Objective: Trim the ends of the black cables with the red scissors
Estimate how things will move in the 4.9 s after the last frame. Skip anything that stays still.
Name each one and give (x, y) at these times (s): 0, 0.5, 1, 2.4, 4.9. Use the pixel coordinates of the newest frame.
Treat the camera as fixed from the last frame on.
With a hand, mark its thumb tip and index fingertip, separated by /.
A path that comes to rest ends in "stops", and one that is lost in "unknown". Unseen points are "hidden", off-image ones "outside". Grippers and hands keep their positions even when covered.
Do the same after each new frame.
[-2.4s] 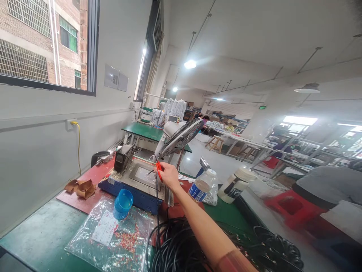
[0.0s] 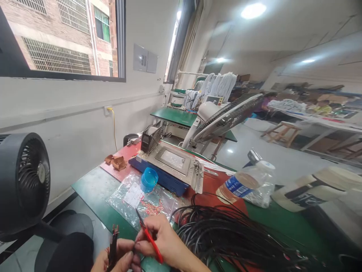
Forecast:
red scissors: (149, 236) (157, 226) (153, 239) (158, 235) (158, 227)
bunch of black cables: hidden (123, 237) (116, 228) (129, 235) hidden
right hand: (135, 249)/(138, 247) (143, 233)/(146, 235) (144, 248)/(160, 241) (146, 238)/(155, 245) (150, 225)/(153, 242)

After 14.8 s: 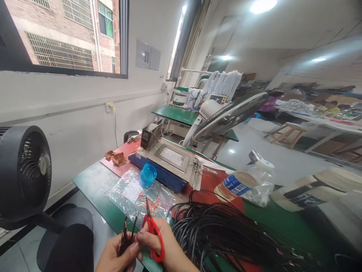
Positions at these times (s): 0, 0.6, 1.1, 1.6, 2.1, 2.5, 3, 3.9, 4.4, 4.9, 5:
red scissors: (152, 230) (146, 234) (149, 234) (161, 218) (157, 226) (159, 222) stops
bunch of black cables: hidden (113, 225) (117, 224) (130, 226) (131, 228) stops
right hand: (138, 234)/(142, 242) (139, 240)/(148, 242) (141, 235)/(160, 240) (153, 214)/(151, 229) (147, 229)/(152, 237) (151, 218)/(150, 236) (146, 228)/(151, 236) (150, 218)/(152, 235) (150, 221)/(151, 234) (149, 223)/(149, 235) (151, 219)/(150, 235)

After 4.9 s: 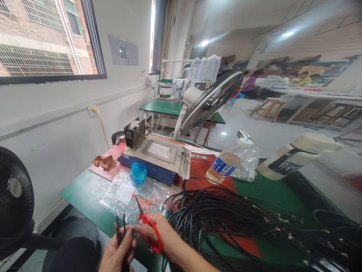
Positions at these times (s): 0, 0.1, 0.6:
left hand: (132, 228)/(134, 228) (134, 228)/(135, 228) (136, 232)/(139, 234)

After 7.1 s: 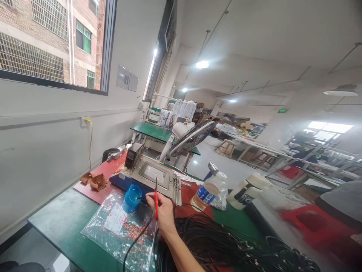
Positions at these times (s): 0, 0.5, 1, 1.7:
red scissors: (156, 202) (218, 224) (192, 235) (150, 253)
right hand: (148, 197)/(147, 198) (205, 213)/(203, 210) unknown

